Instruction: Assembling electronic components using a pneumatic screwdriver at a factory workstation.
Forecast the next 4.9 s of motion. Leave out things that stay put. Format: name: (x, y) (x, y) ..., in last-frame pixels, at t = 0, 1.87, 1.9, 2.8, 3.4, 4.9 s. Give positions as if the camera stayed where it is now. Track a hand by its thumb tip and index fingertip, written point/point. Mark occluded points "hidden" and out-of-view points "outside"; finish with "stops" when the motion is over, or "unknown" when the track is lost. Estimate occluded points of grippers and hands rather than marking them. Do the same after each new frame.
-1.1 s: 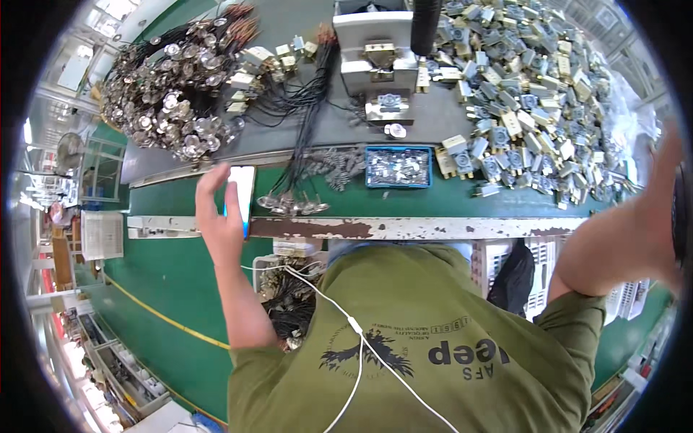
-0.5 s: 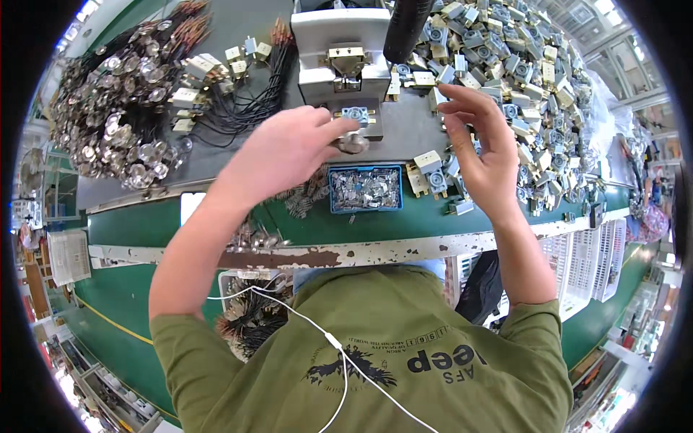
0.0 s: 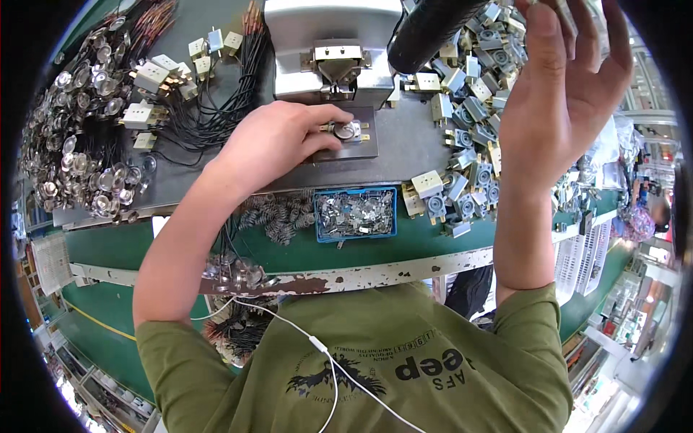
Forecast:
black powered screwdriver: (435, 24) (352, 3) (346, 4) (463, 24) (450, 49) (476, 1)
left hand: (335, 146)/(340, 124) (337, 145)/(347, 124) (336, 145)/(346, 124) (339, 144)/(346, 121) (340, 142)/(346, 121) (362, 228)/(373, 218)

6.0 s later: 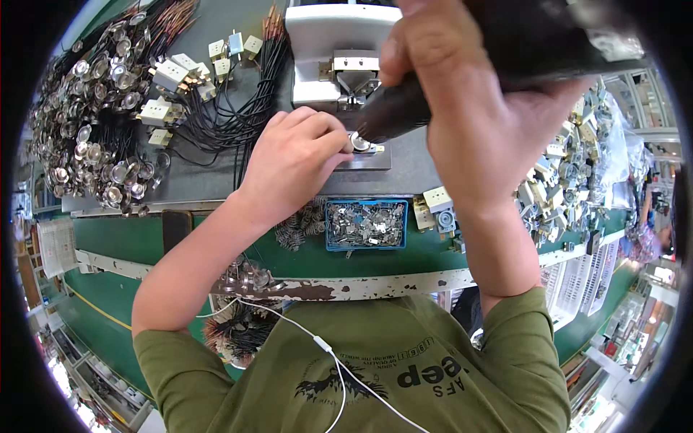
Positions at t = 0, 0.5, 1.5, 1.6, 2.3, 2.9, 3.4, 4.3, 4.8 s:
black powered screwdriver: (504, 52) (439, 38) (378, 43) (383, 45) (496, 36) (470, 20) stops
grey and cream thermostat housing: (363, 145) (363, 145) (363, 145) (363, 145) (362, 157) (317, 92) (281, 46) stops
metal disc with black lead: (360, 141) (358, 147) (366, 142) (369, 144) (358, 154) (317, 87) (282, 35) stops
grey and cream thermostat housing: hidden hidden hidden hidden hidden (461, 141) (449, 144) (377, 151) (387, 139)
bundle of black leads with metal discs: (247, 141) (247, 141) (247, 141) (247, 141) (247, 141) (247, 141) (247, 141) (242, 196) (240, 179)
left hand: (341, 156)/(338, 149) (332, 160)/(336, 151) (346, 153)/(334, 136) (347, 150)/(337, 131) (344, 170)/(361, 147) (260, 102)/(263, 89) (284, 150)/(294, 140) (265, 146)/(256, 131) (220, 178)/(230, 165)
right hand: (338, 16)/outside (328, 41)/outside (282, 66)/outside (286, 89)/outside outside (458, 144)/(458, 122) (452, 159)/(449, 126) (382, 162)/(375, 131) (370, 157)/(372, 121)

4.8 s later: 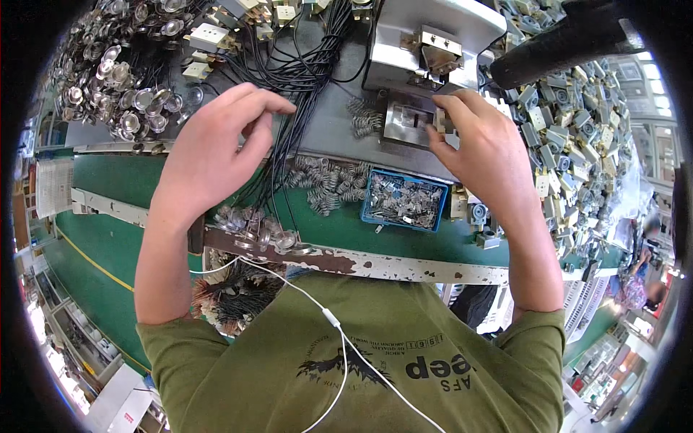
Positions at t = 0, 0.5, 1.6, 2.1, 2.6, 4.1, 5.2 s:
grey and cream thermostat housing: (444, 122) (416, 120) (422, 120) stops
metal disc with black lead: hidden hidden hidden (297, 252) (387, 243) (444, 198) (454, 148)
bundle of black leads with metal discs: (292, 128) (292, 128) (278, 143) (275, 143) (324, 65) stops
left hand: (269, 119)/(282, 108) (265, 151)/(262, 142) (268, 156)/(246, 150) (266, 161)/(241, 155) (276, 147)/(262, 132) (410, 123)/(412, 113) (390, 139)/(395, 127)
right hand: (422, 135)/(432, 102) (422, 136)/(421, 122) (282, 174)/(286, 180) (310, 191)/(307, 183) (367, 198)/(353, 168) (421, 212)/(432, 168) (454, 151)/(431, 126)

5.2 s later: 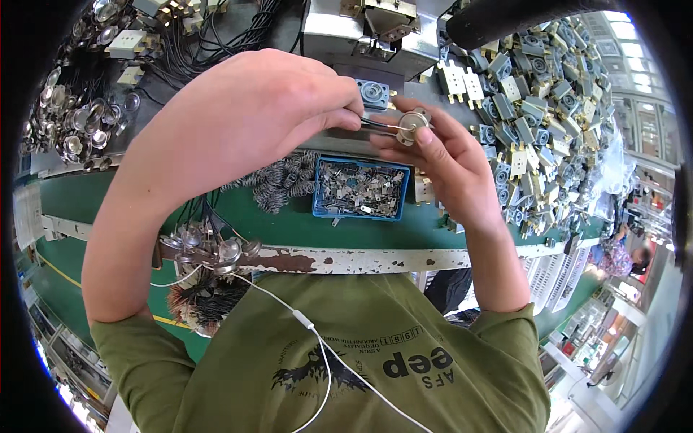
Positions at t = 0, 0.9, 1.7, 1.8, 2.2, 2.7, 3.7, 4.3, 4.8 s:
black powered screwdriver: (514, 13) (514, 13) (514, 13) (514, 13) (514, 13) (556, 21) outside (546, 29) (529, 29)
metal disc with black lead: (413, 128) (408, 128) (369, 145) (386, 91) (372, 96) stops
left hand: (333, 124)/(339, 109) (329, 141)/(343, 125) (339, 156)/(367, 128) (360, 120)/(376, 89) (354, 109)/(365, 84) (354, 110)/(360, 84) (354, 116)/(363, 87) (357, 111)/(361, 83) (354, 109)/(362, 82)
right hand: (414, 131)/(387, 103) (394, 146)/(404, 95) (423, 121)/(424, 74) (446, 110)/(454, 61) unknown

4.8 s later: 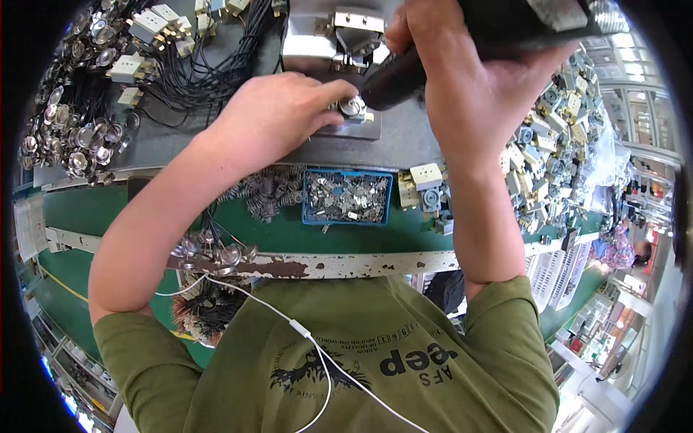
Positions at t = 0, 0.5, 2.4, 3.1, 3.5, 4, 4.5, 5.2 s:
black powered screwdriver: (493, 27) (483, 61) outside (440, 3) (378, 1) (417, 4) (517, 22) outside
left hand: (336, 120)/(343, 94) (334, 123)/(346, 99) (322, 121)/(315, 110) (313, 120)/(317, 112) (321, 122)/(320, 111) (329, 121)/(323, 99) (340, 125)/(342, 100) outside
right hand: (376, 1)/outside (433, 3)/outside unknown

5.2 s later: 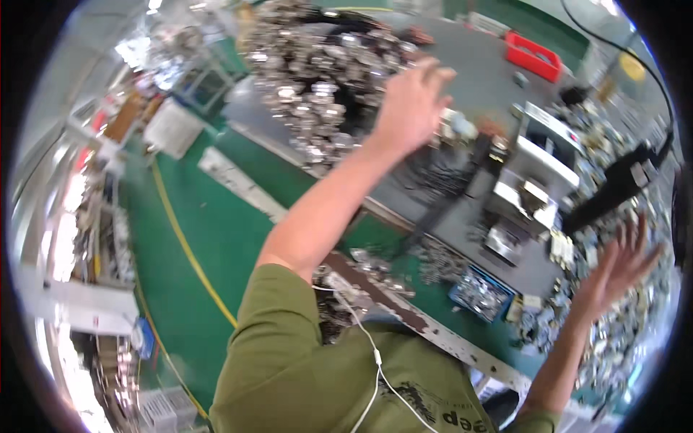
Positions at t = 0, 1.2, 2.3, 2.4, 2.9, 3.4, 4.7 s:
bundle of black leads with metal discs: (439, 206) (439, 206) (405, 207) (403, 211) (465, 168) stops
metal disc with black lead: hidden hidden (432, 297) (444, 302) (479, 294) hidden (453, 292)
left hand: (447, 98)/(449, 77) (419, 238)/(426, 208) (398, 214)/(419, 203) (398, 217)/(419, 207) (468, 219)/(474, 212) (483, 218)/(484, 214) (457, 202)/(466, 189)
right hand: (617, 240)/(659, 238) (518, 291)/(524, 264) (432, 261)/(428, 258) (439, 268)/(432, 261) (466, 288)/(466, 263) (453, 309)/(462, 270) (513, 252)/(521, 230)

